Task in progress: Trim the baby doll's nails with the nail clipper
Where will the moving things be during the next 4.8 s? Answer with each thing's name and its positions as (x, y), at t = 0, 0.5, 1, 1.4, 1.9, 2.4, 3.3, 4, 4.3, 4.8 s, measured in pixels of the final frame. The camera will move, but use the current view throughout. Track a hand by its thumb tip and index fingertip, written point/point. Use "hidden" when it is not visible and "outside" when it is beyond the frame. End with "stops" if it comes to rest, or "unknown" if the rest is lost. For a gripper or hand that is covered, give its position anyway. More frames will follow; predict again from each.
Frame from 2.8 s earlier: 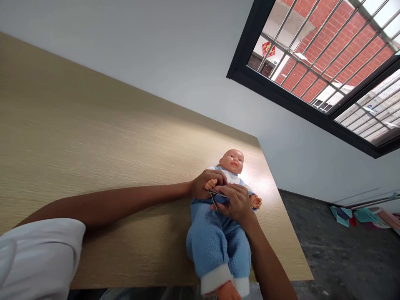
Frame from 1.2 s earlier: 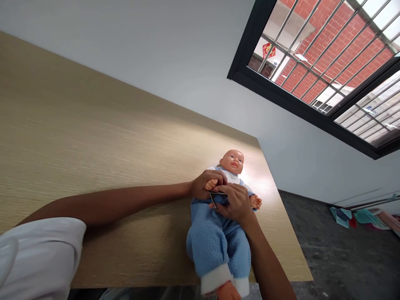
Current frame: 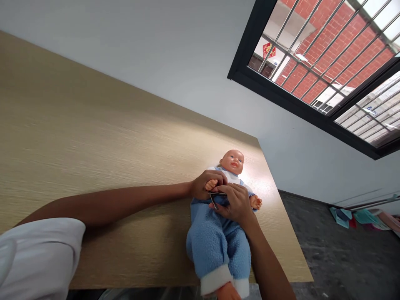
right hand: (210, 202)/(215, 191) (210, 202)/(216, 191) (210, 202)/(216, 192) (211, 201)/(216, 192) (215, 203)/(218, 193) (217, 207)/(219, 195) stops

